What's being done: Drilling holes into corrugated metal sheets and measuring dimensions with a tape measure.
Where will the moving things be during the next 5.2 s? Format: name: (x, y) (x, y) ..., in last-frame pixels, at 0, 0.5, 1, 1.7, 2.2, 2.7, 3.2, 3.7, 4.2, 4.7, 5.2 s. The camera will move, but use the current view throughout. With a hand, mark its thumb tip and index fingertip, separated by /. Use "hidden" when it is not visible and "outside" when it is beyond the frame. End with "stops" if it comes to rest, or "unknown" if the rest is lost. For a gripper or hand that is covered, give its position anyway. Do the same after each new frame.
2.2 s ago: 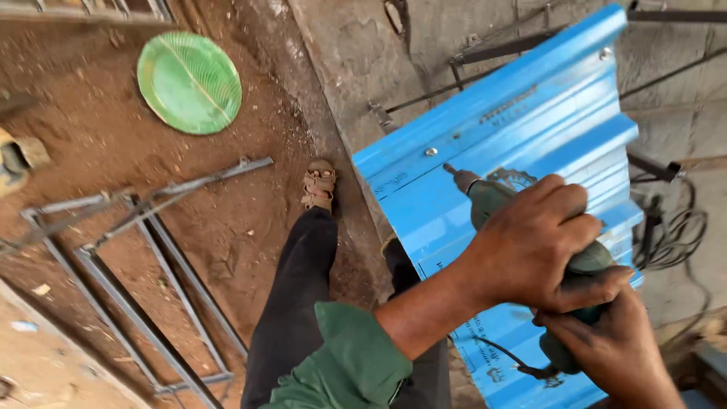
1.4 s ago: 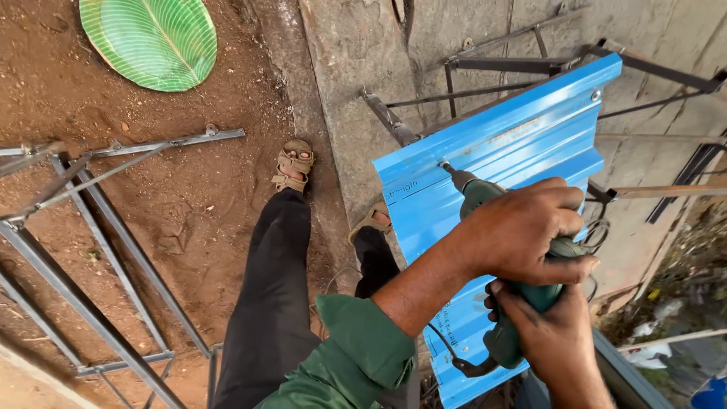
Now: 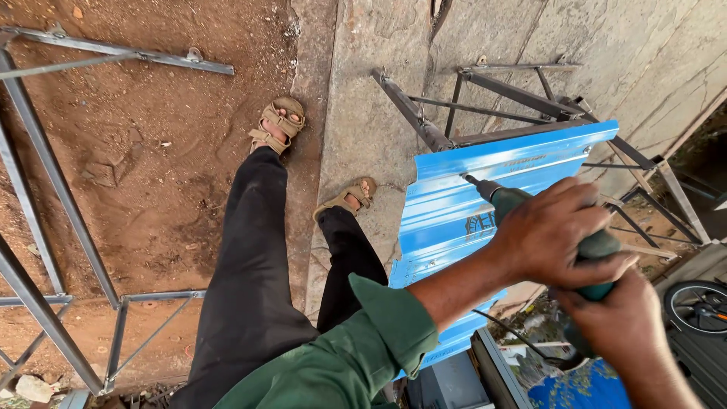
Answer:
green corded electric drill: (557, 236) (579, 257) (584, 235) (599, 219) (618, 204) (564, 256) (564, 254) (594, 249) (604, 247) (576, 255) (568, 261)
left hand: (623, 267)/(588, 231) (457, 219)/(433, 199) (437, 193)/(423, 194) (437, 198)/(420, 199) (444, 200)/(424, 200) (438, 198)/(421, 201) (436, 196)/(421, 200) (442, 198)/(424, 202) stops
right hand: (554, 293)/(584, 269) (574, 301)/(600, 276) (565, 274)/(591, 242) (601, 262)/(624, 228) (630, 254)/(631, 235) (542, 290)/(558, 266) (544, 286)/(559, 264) (589, 285)/(586, 259) (597, 287)/(605, 257) (555, 290)/(571, 267) (544, 293)/(564, 274)

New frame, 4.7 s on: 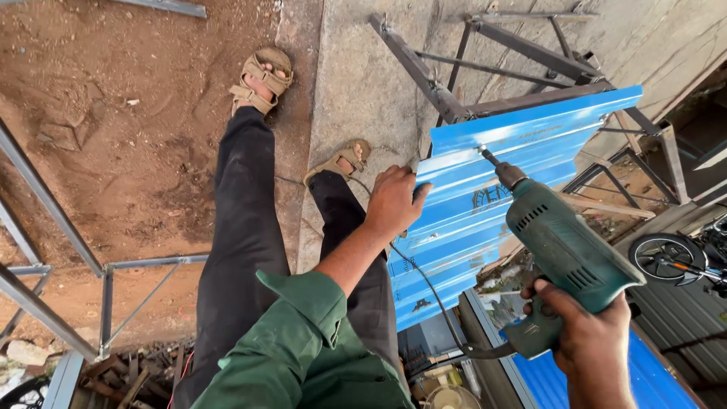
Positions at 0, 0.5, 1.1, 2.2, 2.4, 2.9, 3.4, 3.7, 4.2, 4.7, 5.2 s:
green corded electric drill: (565, 250) (555, 256) (572, 249) (562, 253) (563, 252) (565, 245) (569, 243) (568, 231) (555, 227) (589, 350) (650, 349)
left hand: (429, 188)/(414, 189) (428, 188)/(416, 188) (424, 186)/(410, 188) (423, 188)/(410, 186) (424, 184)/(410, 183) (423, 184)/(410, 183) (427, 187)/(410, 185) (425, 185)/(407, 183) (424, 178)/(398, 175) (569, 254)/(564, 243) (561, 240)/(578, 234)
right hand: (540, 286)/(558, 262) (528, 289)/(551, 269) (554, 289)/(563, 258) (538, 293)/(555, 272) (540, 292)/(557, 274) (557, 287)/(599, 236) (575, 288)/(607, 224) (577, 275)/(605, 215) (558, 276)/(594, 224) (579, 375)/(585, 357) (636, 362)/(649, 357)

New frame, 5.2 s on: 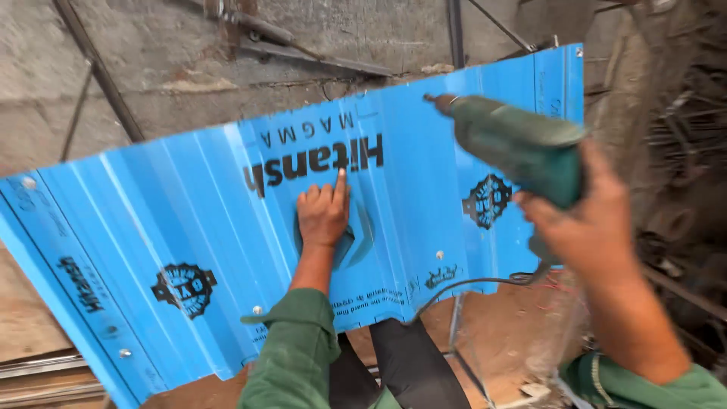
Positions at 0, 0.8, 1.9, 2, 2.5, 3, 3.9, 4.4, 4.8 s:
green corded electric drill: (520, 145) (488, 159) (494, 138) (506, 146) (568, 179) (551, 204) (505, 126) (500, 84) (495, 70)
roofing screw with washer: hidden hidden hidden hidden hidden (419, 148) (403, 110) (403, 92) (402, 73)
roofing screw with washer: hidden hidden hidden hidden hidden (419, 162) (406, 125) hidden hidden
left hand: (349, 187)/(344, 169) (346, 189)/(342, 170) (342, 194)/(341, 171) (341, 194)/(341, 171) (334, 185)/(331, 174) (408, 137)/(418, 139) (395, 111)/(411, 101) (399, 100)/(407, 96) (378, 87)/(382, 81)
right hand: (516, 195)/(547, 145) (497, 196)/(523, 151) (503, 175)/(529, 134) (502, 178)/(526, 138) (578, 217)/(593, 175) (570, 251)/(577, 217) (525, 168)/(533, 98) (522, 125)/(525, 54) (522, 116)/(520, 49)

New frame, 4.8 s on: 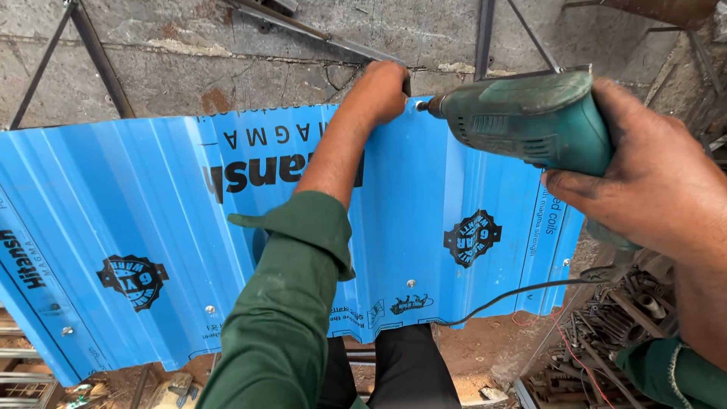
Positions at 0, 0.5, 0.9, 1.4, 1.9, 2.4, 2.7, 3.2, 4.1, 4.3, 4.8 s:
green corded electric drill: (528, 123) (512, 108) (508, 103) (505, 94) (495, 102) (524, 103) (511, 92) stops
roofing screw with washer: (419, 106) (411, 95) (407, 99) (406, 97) (406, 108) (408, 100) (395, 86) (391, 79) stops
left hand: (397, 95)/(402, 88) (401, 92)/(407, 91) (399, 98)/(403, 96) (393, 94)/(401, 96) (409, 68)/(412, 51) (570, 81)/(544, 60) (570, 85)/(544, 58) (568, 89)/(544, 57) (564, 86)/(541, 48) stops
right hand: (549, 183)/(564, 102) (535, 167)/(543, 80) (536, 163)/(545, 74) (527, 149)/(535, 62) (522, 157)/(541, 68) (511, 164)/(535, 116) (516, 156)/(546, 107) (514, 146)/(538, 89) (539, 148)/(556, 68) (539, 145)/(554, 66) (543, 147)/(556, 62)

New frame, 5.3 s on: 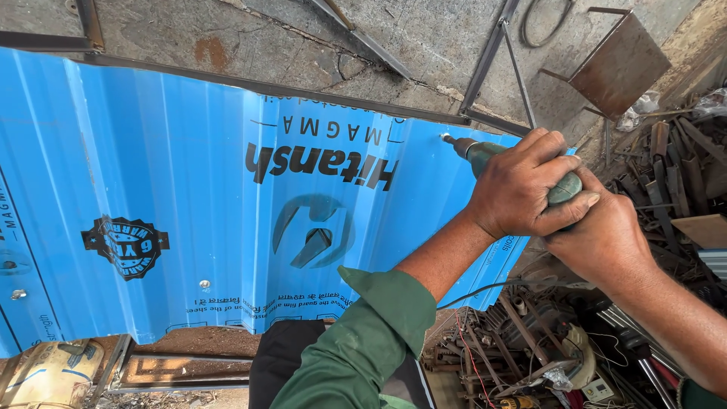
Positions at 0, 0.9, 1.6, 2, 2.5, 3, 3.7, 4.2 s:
roofing screw with washer: (445, 137) (463, 139) (459, 140) (457, 140) (459, 141) (452, 140) stops
left hand: (594, 205)/(575, 166) (579, 192)/(570, 155) (575, 194)/(566, 155) (577, 196)/(565, 156) (576, 195)/(564, 155) (575, 197)/(562, 153) (578, 198)/(563, 151) (579, 202)/(565, 153)
right hand: (547, 229)/(569, 166) (547, 212)/(555, 159) (544, 213)/(548, 166) (540, 213)/(545, 163) (542, 214)/(546, 165) (534, 214)/(543, 164) (539, 213)/(546, 166) (541, 215)/(546, 169)

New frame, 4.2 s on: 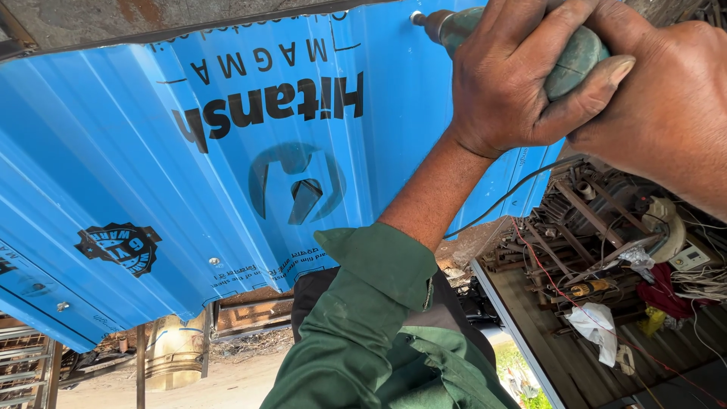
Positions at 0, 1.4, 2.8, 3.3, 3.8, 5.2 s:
green corded electric drill: (554, 57) (545, 60) outside (367, 285) (102, 310) (216, 263)
roofing screw with washer: (417, 18) (410, 22) (477, 45) stops
left hand: (624, 78)/outside (617, 83)/(586, 0) (220, 154)/(137, 135) (231, 179)/(151, 135) (206, 174)/(169, 135) (105, 86)/(138, 65)
right hand: (569, 112)/(570, 33) (550, 102)/(557, 47) (612, 45)/outside (382, 341)/(414, 292) (149, 357)/(121, 314) (214, 337)/(240, 257)

